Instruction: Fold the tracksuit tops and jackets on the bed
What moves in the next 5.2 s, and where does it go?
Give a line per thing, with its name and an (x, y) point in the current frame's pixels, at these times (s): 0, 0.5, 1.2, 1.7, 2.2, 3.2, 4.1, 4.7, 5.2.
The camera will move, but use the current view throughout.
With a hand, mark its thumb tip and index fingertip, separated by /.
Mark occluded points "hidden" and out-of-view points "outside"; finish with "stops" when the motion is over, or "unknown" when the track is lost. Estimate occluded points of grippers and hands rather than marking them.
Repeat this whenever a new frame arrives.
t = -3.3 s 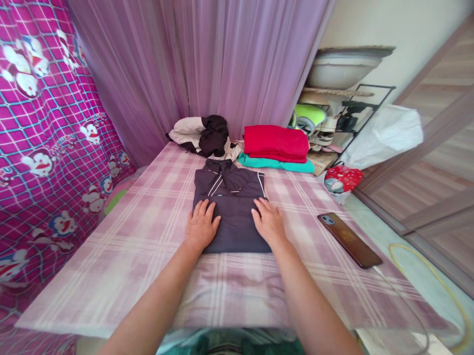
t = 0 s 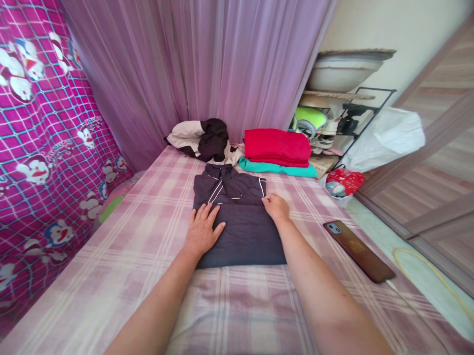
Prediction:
dark navy tracksuit jacket with white piping: (233, 216) (233, 217) (233, 217) (232, 219) (231, 219) (229, 220) (230, 221) (236, 225) (237, 225)
left hand: (222, 223)/(219, 207) (222, 223)/(219, 207) (222, 223)/(219, 207) (222, 224)/(220, 208) (209, 213)/(211, 206) (197, 191)/(192, 190) (222, 187)/(218, 180) (233, 211)/(234, 199) (234, 211)/(234, 205)
right hand: (264, 199)/(264, 201) (261, 195)/(264, 197) (261, 194)/(263, 192) (262, 194)/(263, 193) (262, 192)/(263, 194) (262, 192)/(263, 194) (262, 192)/(264, 193) (257, 183)/(254, 185) (258, 182)/(259, 176)

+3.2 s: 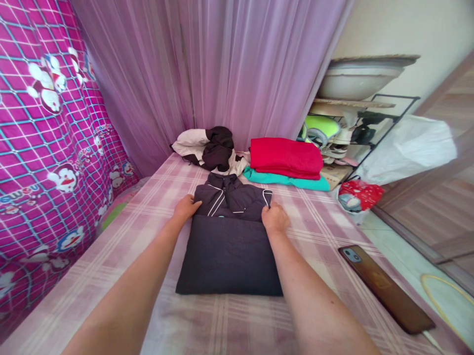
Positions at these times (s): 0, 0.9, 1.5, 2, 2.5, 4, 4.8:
dark navy tracksuit jacket with white piping: (231, 236) (232, 237) (239, 242) (239, 242) (238, 241) (235, 236) (235, 234)
left hand: (199, 202)/(193, 200) (225, 200)/(221, 192) (235, 227)/(237, 214) (236, 228)/(236, 220) (236, 228)/(236, 220) (226, 244)/(228, 226) (218, 241)/(222, 234)
right hand: (267, 206)/(269, 207) (267, 206)/(269, 207) (262, 196)/(260, 198) (263, 195)/(265, 188) (249, 203)/(254, 197) (256, 228)/(256, 215) (251, 242)/(249, 230)

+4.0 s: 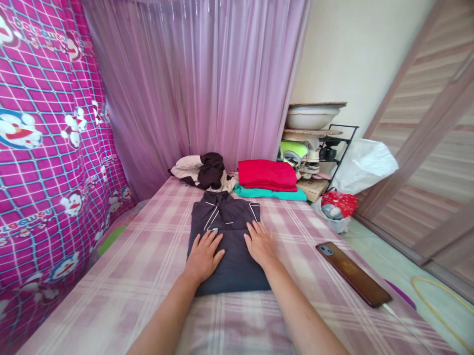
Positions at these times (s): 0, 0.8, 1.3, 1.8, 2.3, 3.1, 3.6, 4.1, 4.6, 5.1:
left hand: (222, 251)/(223, 236) (215, 247)/(219, 242) (215, 250)/(217, 251) (215, 251)/(217, 252) (215, 249)/(217, 251) (215, 257)/(220, 251) (214, 259)/(217, 251) (195, 273)/(195, 269) (186, 297)/(196, 270) (174, 256)/(178, 255)
right hand: (247, 234)/(247, 224) (244, 247)/(242, 237) (244, 248)/(242, 238) (245, 250)/(242, 240) (244, 249)/(242, 240) (244, 247)/(242, 239) (243, 247)/(242, 238) (275, 276)/(266, 255) (280, 282)/(272, 261) (278, 247)/(275, 244)

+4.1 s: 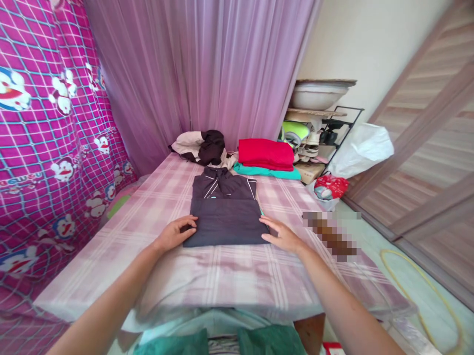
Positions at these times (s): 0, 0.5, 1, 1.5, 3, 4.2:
left hand: (195, 230)/(195, 228) (187, 247)/(195, 228) (178, 212)/(180, 213) (189, 174)/(189, 183) (214, 200)/(212, 192) (212, 201)/(210, 192)
right hand: (262, 235)/(257, 220) (266, 239)/(261, 224) (267, 210)/(265, 209) (253, 178)/(249, 186) (233, 200)/(234, 192) (252, 204)/(254, 198)

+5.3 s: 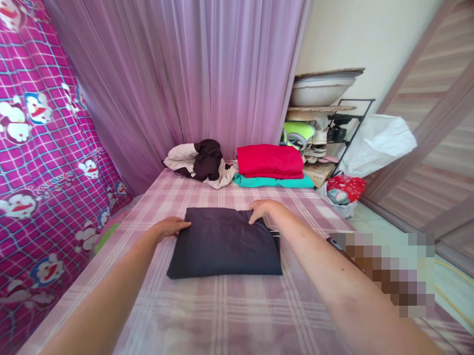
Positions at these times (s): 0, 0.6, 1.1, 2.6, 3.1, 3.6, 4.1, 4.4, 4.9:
dark navy tracksuit jacket with white piping: (225, 243) (225, 245) (226, 245) (222, 222) (223, 234) (226, 231) (225, 231) (227, 238) (227, 257)
left hand: (195, 223)/(188, 228) (196, 227)/(195, 228) (196, 224)/(196, 223) (203, 241)/(205, 224) (198, 219)/(199, 219) (190, 177)/(191, 180) (194, 223)/(188, 225) (195, 241)/(191, 231) (219, 218)/(216, 217)
right hand: (252, 225)/(249, 218) (251, 226)/(243, 225) (250, 228)/(244, 225) (255, 237)/(243, 225) (261, 245)/(249, 238) (262, 194)/(260, 192) (256, 221)/(256, 214) (258, 234)/(256, 222) (253, 201)/(255, 204)

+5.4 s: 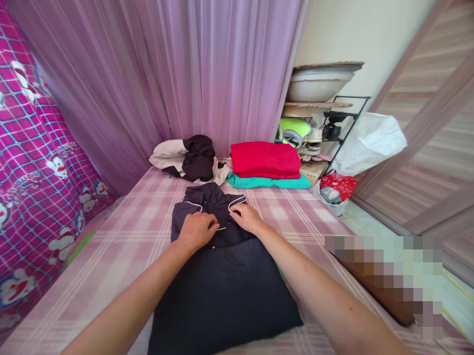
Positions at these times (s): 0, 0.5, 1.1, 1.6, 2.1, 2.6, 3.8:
dark navy tracksuit jacket with white piping: (221, 271) (219, 267) (222, 265) (222, 264) (221, 265) (218, 267) (220, 261)
left hand: (218, 224)/(216, 226) (233, 202)/(234, 192) (231, 200)/(238, 196) (232, 197)/(234, 195) (226, 200)/(229, 200) (229, 197)/(230, 199) (230, 192)/(232, 192)
right hand: (231, 212)/(227, 212) (224, 220)/(221, 222) (221, 233)/(220, 220) (221, 237)/(219, 222) (234, 218)/(232, 218) (244, 212)/(244, 213) (244, 218)/(246, 217)

